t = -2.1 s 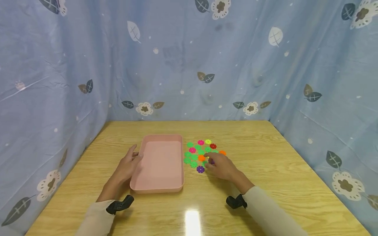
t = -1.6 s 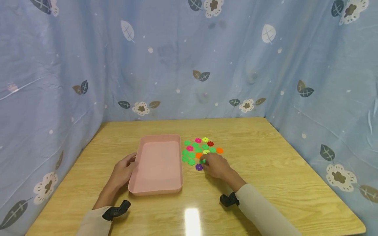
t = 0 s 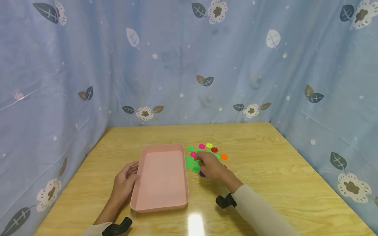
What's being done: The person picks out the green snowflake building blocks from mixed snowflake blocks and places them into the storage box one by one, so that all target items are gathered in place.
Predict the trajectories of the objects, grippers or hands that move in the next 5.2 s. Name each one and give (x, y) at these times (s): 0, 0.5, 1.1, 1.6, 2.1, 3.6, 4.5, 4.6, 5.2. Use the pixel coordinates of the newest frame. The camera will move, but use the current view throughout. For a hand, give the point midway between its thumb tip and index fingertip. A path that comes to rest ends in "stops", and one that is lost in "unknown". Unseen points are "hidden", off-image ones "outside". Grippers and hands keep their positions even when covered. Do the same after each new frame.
green snowflake block: (198, 161) (192, 159) (184, 157) (173, 156) (157, 155) (148, 160) stops
right hand: (198, 163) (192, 158) (184, 155) (173, 156) (158, 155) (156, 156) (179, 138) (183, 139) (189, 149)

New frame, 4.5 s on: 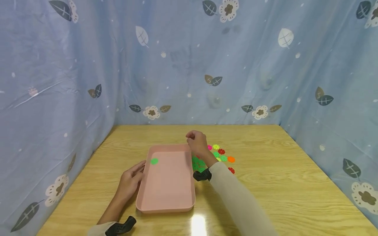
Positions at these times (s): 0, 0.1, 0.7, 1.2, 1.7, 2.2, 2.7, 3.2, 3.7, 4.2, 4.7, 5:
green snowflake block: hidden hidden (197, 148) (195, 148) (199, 144) (192, 140) (179, 140) (168, 145) (162, 156) (161, 160) stops
right hand: (186, 139) (190, 140) (195, 149) (197, 149) (198, 144) (193, 141) (181, 140) (168, 144) (163, 154) (161, 158) (163, 157) (163, 156)

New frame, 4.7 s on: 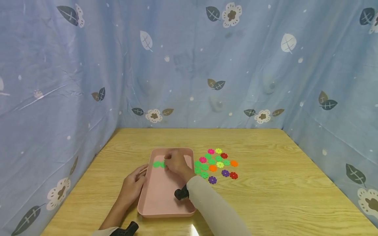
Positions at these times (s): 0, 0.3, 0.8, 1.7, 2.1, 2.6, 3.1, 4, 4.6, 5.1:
green snowflake block: (208, 157) (208, 157) (208, 157) (208, 157) (208, 157) (203, 152) (190, 147) (172, 158) (172, 164) (171, 164)
right hand: (165, 161) (165, 160) (173, 150) (206, 154) (207, 158) (205, 153) (192, 146) (173, 156) (173, 163) (173, 162)

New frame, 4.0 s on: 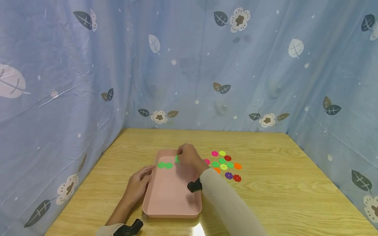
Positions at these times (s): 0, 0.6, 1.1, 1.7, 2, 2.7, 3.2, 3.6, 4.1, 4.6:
green snowflake block: (222, 161) (222, 161) (222, 161) (222, 161) (222, 161) (222, 161) (222, 161) (221, 161) (219, 159) (202, 152)
right hand: (178, 158) (178, 164) (177, 163) (177, 160) (183, 154) (210, 152) (221, 158) (222, 162) (220, 155) (203, 151)

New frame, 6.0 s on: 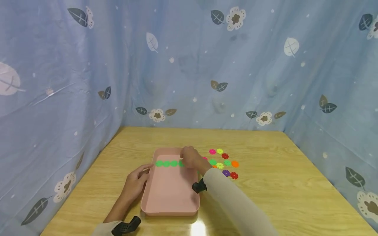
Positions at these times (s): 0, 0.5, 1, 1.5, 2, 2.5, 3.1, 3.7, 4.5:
green snowflake block: (213, 162) (213, 162) (213, 162) (213, 162) (213, 162) (213, 162) (212, 162) (210, 160) (191, 153)
right hand: (187, 158) (187, 163) (183, 159) (192, 151) (203, 155) (209, 157) (212, 162) (210, 156) (192, 153)

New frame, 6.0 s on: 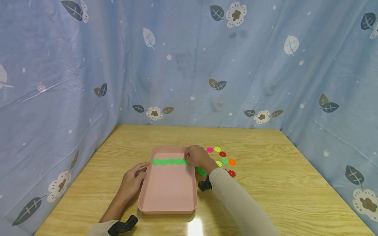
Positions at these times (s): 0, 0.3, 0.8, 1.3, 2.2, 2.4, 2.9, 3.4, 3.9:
right hand: (187, 159) (187, 160) (187, 154) (200, 149) (223, 154) (225, 158) (227, 160) (226, 162) (219, 156)

